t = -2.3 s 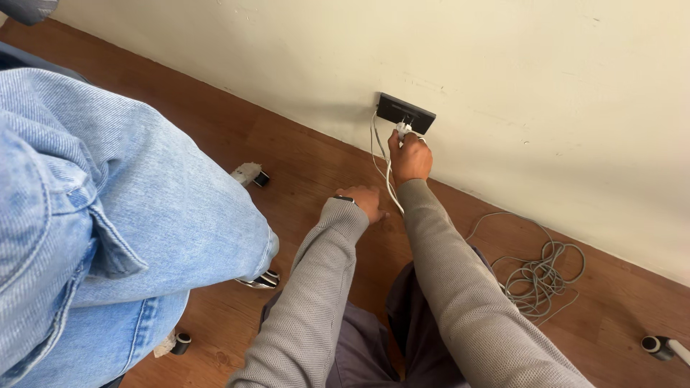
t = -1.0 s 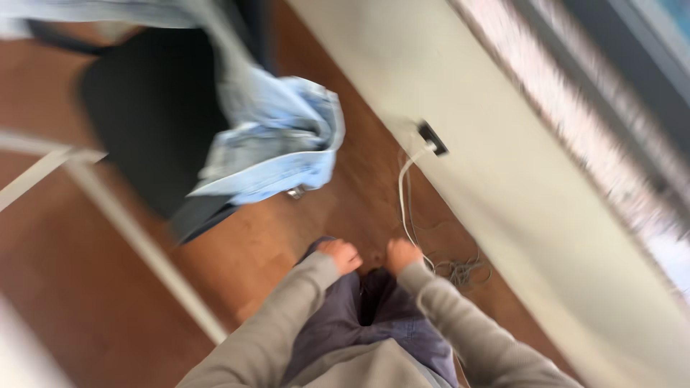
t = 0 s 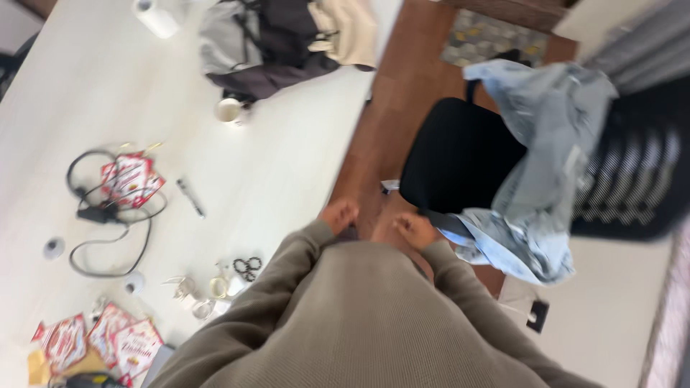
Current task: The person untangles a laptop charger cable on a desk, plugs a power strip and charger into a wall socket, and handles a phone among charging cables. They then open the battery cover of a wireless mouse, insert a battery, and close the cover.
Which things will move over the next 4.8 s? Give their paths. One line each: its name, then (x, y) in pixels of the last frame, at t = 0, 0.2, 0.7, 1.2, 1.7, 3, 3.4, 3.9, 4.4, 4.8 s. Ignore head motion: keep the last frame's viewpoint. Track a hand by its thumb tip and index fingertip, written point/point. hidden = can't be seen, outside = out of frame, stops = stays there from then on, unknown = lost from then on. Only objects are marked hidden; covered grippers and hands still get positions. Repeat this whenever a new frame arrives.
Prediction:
left hand: (361, 209)/(360, 205) (329, 157)/(332, 155) (325, 104)/(306, 82) outside outside outside outside outside outside outside
right hand: (393, 223)/(394, 216) (367, 171)/(362, 168) (337, 77)/(337, 75) outside outside outside outside outside outside outside

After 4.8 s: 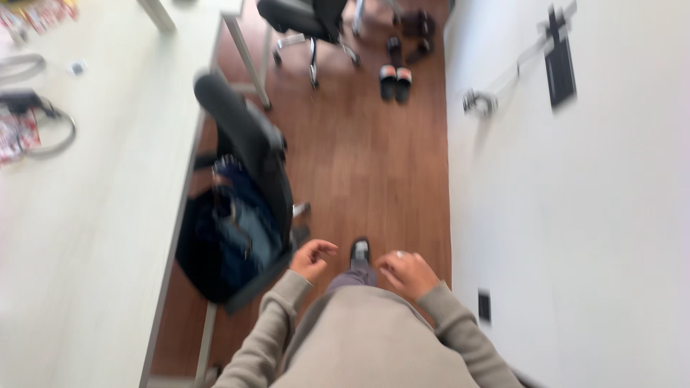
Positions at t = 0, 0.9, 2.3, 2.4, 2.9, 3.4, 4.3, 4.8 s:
steel water bottle: (156, 14) (156, 14) (144, 0) (142, 1) (141, 2) (100, 16) (77, 16) (80, 15)
left hand: (322, 264)/(334, 250) (348, 53)/(346, 52) outside/(138, 3) outside/(142, 8) outside/(142, 14) (118, 21)/(107, 41) (106, 34)/(94, 55) (124, 40)/(108, 70)
right hand: (383, 271)/(381, 269) (380, 29)/(380, 28) outside outside outside outside outside outside

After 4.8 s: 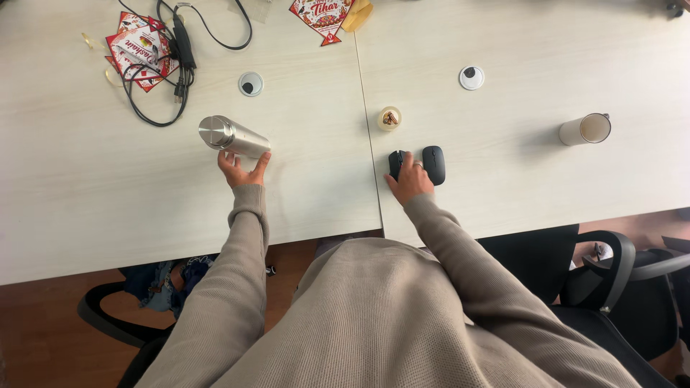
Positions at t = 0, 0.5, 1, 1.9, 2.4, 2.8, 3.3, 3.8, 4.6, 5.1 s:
black mouse with red scroll wheel: (398, 165) (404, 177) (458, 188) (436, 180) (440, 175) (446, 171) (431, 170) (399, 160) (392, 162) (397, 163)
black mouse battery cover: hidden hidden (487, 211) (468, 222) (469, 217) (479, 213) (476, 222) (462, 206) (407, 188) (406, 187)
left hand: (270, 155)/(224, 150) (348, 201)/(352, 202) (455, 194)/(441, 164) (426, 188)/(411, 147) (439, 184)/(427, 146) (444, 181)/(432, 142) (412, 169)/(417, 141) (381, 167)/(388, 132) (379, 176)/(370, 132) (394, 186)/(380, 136)
right hand: (386, 178)/(410, 156) (408, 178)/(409, 161) (513, 168)/(467, 176) (486, 213)/(466, 172) (469, 207)/(463, 170) (469, 202)/(467, 167) (464, 212)/(451, 174) (455, 198)/(439, 188) (404, 192)/(408, 179) (403, 192)/(412, 179)

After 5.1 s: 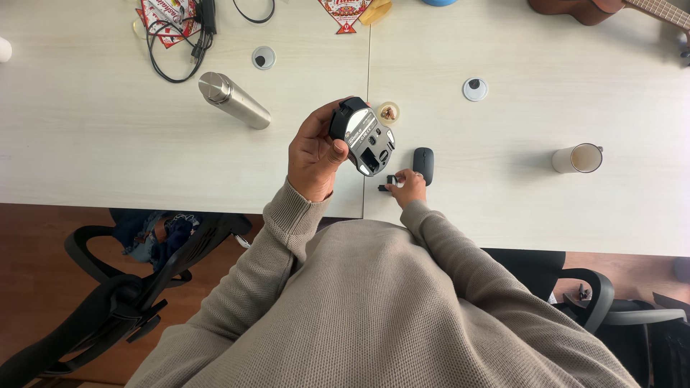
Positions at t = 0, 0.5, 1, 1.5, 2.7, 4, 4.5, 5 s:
black mouse with red scroll wheel: (363, 137) (322, 142) (305, 143) (308, 143) (349, 134) (373, 157) stops
gold AA battery: hidden hidden hidden (395, 107) (416, 170) (428, 177) (441, 183) (446, 187)
left hand: (345, 146)/(346, 103) (293, 126)/(312, 127) (273, 128)/(292, 128) (275, 128)/(295, 127) (310, 114)/(344, 101) (343, 133)/(366, 106) stops
right hand: (387, 187)/(398, 177) (393, 141)/(398, 137) (379, 117)/(379, 112) (386, 117)/(385, 114) (419, 172)/(417, 165) (432, 182)/(464, 146) (447, 190)/(483, 148) (450, 193)/(474, 173)

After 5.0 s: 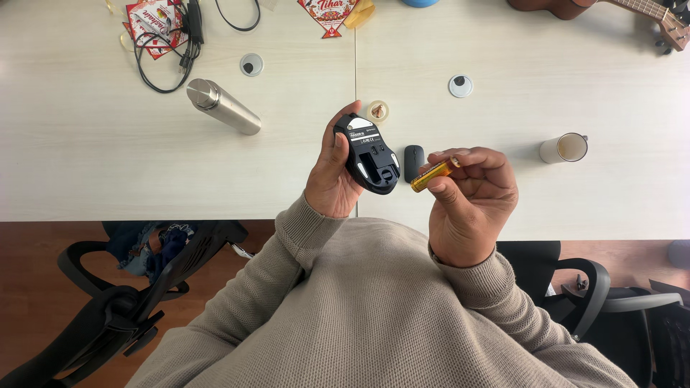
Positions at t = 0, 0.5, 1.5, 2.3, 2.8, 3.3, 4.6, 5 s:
gold AA battery: (434, 175) (435, 166) (420, 173) (420, 183) (421, 185) (421, 171) (435, 139) (437, 143)
right hand: (438, 180)/(461, 160) (437, 173)/(442, 152) (411, 182)/(430, 161) (406, 186)/(456, 126) (408, 188)/(458, 139) (422, 177)/(438, 153) (458, 145)/(437, 142) (459, 147)/(441, 144)

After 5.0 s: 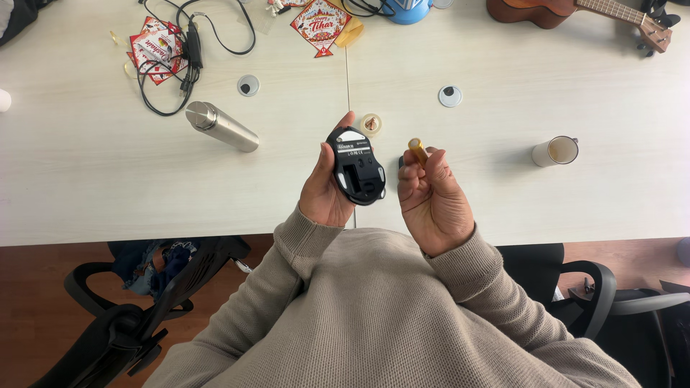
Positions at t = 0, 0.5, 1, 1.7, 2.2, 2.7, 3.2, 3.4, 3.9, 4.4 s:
black mouse with red scroll wheel: (357, 165) (356, 165) (359, 163) (358, 175) (364, 179) (362, 176) (366, 175) (365, 173) (363, 172) (360, 154)
gold AA battery: (419, 152) (389, 172) (355, 179) (349, 191) (353, 192) (351, 190) (357, 188) (356, 184) (356, 187) hidden
left hand: (321, 141)/(353, 115) (319, 140)/(356, 124) (325, 144)/(357, 124) (328, 142)/(369, 125) (337, 147)/(369, 126) (335, 146)/(368, 129) (340, 146)/(364, 131) (337, 145)/(360, 128) (339, 144)/(358, 128) (334, 140)/(349, 124)
right hand: (440, 155)/(423, 153) (409, 180)/(411, 165) (360, 200)/(366, 186) (353, 215)/(375, 134) (353, 210)/(378, 135) (354, 198)/(376, 136) (360, 189)/(387, 135) (357, 189)/(377, 135) (363, 189)/(371, 133) (367, 174)/(369, 140)

